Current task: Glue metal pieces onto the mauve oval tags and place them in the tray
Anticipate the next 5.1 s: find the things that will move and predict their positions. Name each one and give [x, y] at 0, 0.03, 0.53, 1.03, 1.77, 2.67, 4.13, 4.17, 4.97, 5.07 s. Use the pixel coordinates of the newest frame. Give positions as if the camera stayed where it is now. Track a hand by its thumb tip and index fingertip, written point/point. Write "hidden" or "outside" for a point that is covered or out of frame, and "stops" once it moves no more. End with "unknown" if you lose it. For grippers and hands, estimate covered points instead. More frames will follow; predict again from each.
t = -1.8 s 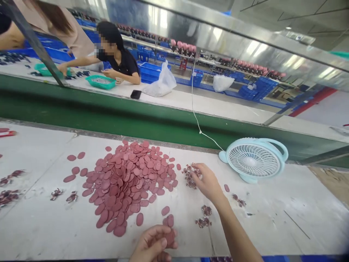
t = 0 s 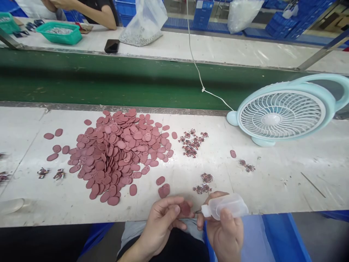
clear glue bottle: [226, 207] [226, 208] [223, 216] [223, 217] hidden [242, 185] stops
small metal clasp: [206, 188] [206, 188] [206, 188] [206, 188] [206, 188] [206, 188] [188, 211] [188, 211] [187, 207] [190, 207]
left hand: [180, 207]/[184, 201] [179, 206]/[183, 203] [186, 215]/[190, 202] [186, 214]/[188, 201] [184, 216]/[187, 203] [179, 218]/[180, 203] [179, 220]/[178, 205] [179, 220]/[179, 205] [184, 218]/[184, 220] [185, 219]/[185, 218]
right hand: [224, 206]/[215, 199] [224, 207]/[215, 199] [213, 216]/[212, 203] [209, 218]/[208, 204] unknown

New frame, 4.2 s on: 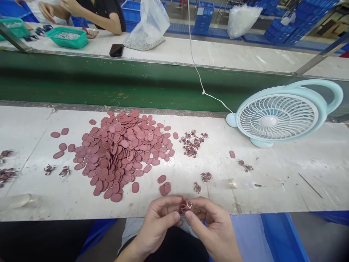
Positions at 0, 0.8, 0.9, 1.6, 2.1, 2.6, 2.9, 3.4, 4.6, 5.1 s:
clear glue bottle: [240, 184] [240, 184] [240, 184] [240, 184] [240, 184] [240, 184] [240, 184] [233, 209] [232, 224] [229, 227]
mauve oval tag: [161, 179] [161, 179] [161, 179] [163, 176] [157, 176] [164, 192] [184, 205] [190, 206] stops
left hand: [180, 214]/[180, 200] [185, 213]/[184, 215] [186, 214]/[186, 213] [165, 180]/[163, 175] [161, 179]/[157, 173] [162, 195]/[161, 183] [181, 204]/[182, 194] [186, 207]/[190, 196] stops
right hand: [186, 210]/[184, 206] [188, 207]/[186, 204] [192, 207]/[189, 202] [252, 212]/[252, 211] unknown

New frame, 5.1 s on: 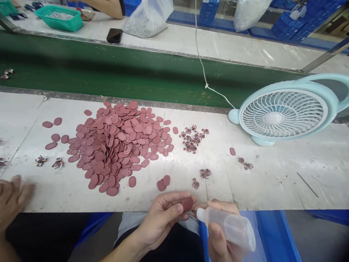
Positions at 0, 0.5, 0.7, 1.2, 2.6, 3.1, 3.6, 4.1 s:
clear glue bottle: [227, 225] [244, 180] stops
mauve oval tag: [187, 204] [181, 200] [177, 196] [177, 197] [190, 202] [273, 234] hidden hidden
mauve oval tag: [166, 180] [166, 180] [166, 180] [166, 180] [166, 180] [168, 177] [168, 183] [168, 189]
small metal clasp: [196, 184] [196, 184] [196, 184] [198, 189] [196, 199] hidden hidden hidden
left hand: [184, 205]/[188, 194] [177, 201]/[183, 192] [174, 197]/[180, 189] [175, 198]/[180, 190] [188, 207]/[188, 205] [169, 183]/[171, 179] [174, 190]/[173, 184] [168, 189]/[172, 182]
right hand: [207, 222]/[210, 204] [252, 179]/[246, 172] [260, 189]/[241, 178] [198, 190]/[198, 191] [197, 205]/[195, 199] [279, 234]/[275, 231] [243, 204]/[245, 202] [239, 203]/[242, 202]

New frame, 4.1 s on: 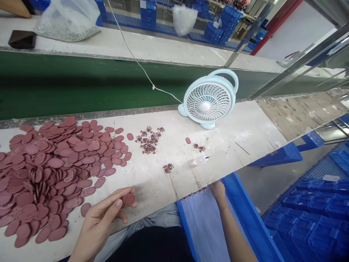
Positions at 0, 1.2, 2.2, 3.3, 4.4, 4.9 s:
mauve oval tag: [128, 199] [139, 205] [138, 207] [132, 206] hidden [98, 209]
bunch of small metal clasps: hidden hidden hidden hidden [87, 93] [106, 112]
left hand: [122, 199]/[129, 190] [139, 208]/[142, 195] [139, 211]/[143, 197] [133, 211]/[138, 197] unknown
right hand: [209, 180]/[211, 178] [201, 159]/[193, 158] unknown

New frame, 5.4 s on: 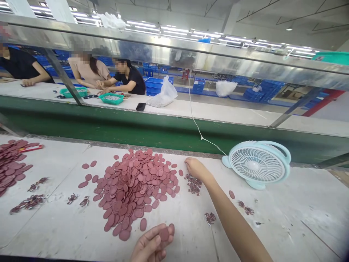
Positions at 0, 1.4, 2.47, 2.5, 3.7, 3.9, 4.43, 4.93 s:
clear glue bottle: hidden [244, 225] [244, 225] [244, 225] [244, 225] [244, 225] [244, 225] [239, 250]
mauve oval tag: [164, 234] [191, 245] outside outside outside outside hidden hidden
mauve oval tag: [169, 230] [169, 230] [173, 227] [173, 228] [178, 241] [179, 236] [192, 244] [195, 247]
small metal clasp: [212, 218] [194, 242] outside outside hidden hidden hidden hidden
left hand: [162, 235]/[164, 227] [191, 252]/[190, 240] [172, 245]/[174, 238] [170, 241]/[172, 235] [178, 239]/[172, 238] [175, 235]/[175, 229] [187, 245]/[187, 239] [192, 249]/[194, 241]
right hand: [182, 166]/[182, 161] [194, 245]/[194, 241] outside outside outside outside [261, 234]/[242, 223] [238, 239]/[226, 232]

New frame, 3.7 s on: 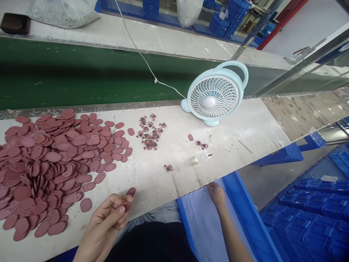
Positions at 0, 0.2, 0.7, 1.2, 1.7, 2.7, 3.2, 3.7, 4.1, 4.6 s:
clear glue bottle: [201, 158] [201, 158] [201, 158] [191, 184] [181, 200] [178, 205] [199, 167] [192, 160] stops
mauve oval tag: [125, 207] [124, 203] [136, 206] [135, 210] [131, 208] [131, 209] [126, 207] [127, 203] [127, 206] [127, 211]
small metal clasp: [168, 168] [168, 168] [168, 168] [168, 168] [168, 168] [168, 168] [168, 168] [167, 168] [171, 178] [151, 202]
left hand: [126, 204]/[120, 205] [118, 205]/[123, 196] [134, 209]/[135, 200] [140, 209]/[145, 199] [140, 207]/[145, 196] [139, 207]/[145, 195] [134, 207]/[141, 196] [132, 202]/[138, 193] [134, 205]/[140, 195] [137, 212]/[139, 198]
right hand: [207, 183]/[208, 181] [212, 180]/[213, 180] [211, 162]/[197, 158] [187, 182]/[177, 177] [164, 204]/[167, 191] [165, 209]/[168, 194] [202, 164]/[195, 156] [172, 174]/[172, 168] [163, 181]/[162, 177] [145, 208]/[137, 197]

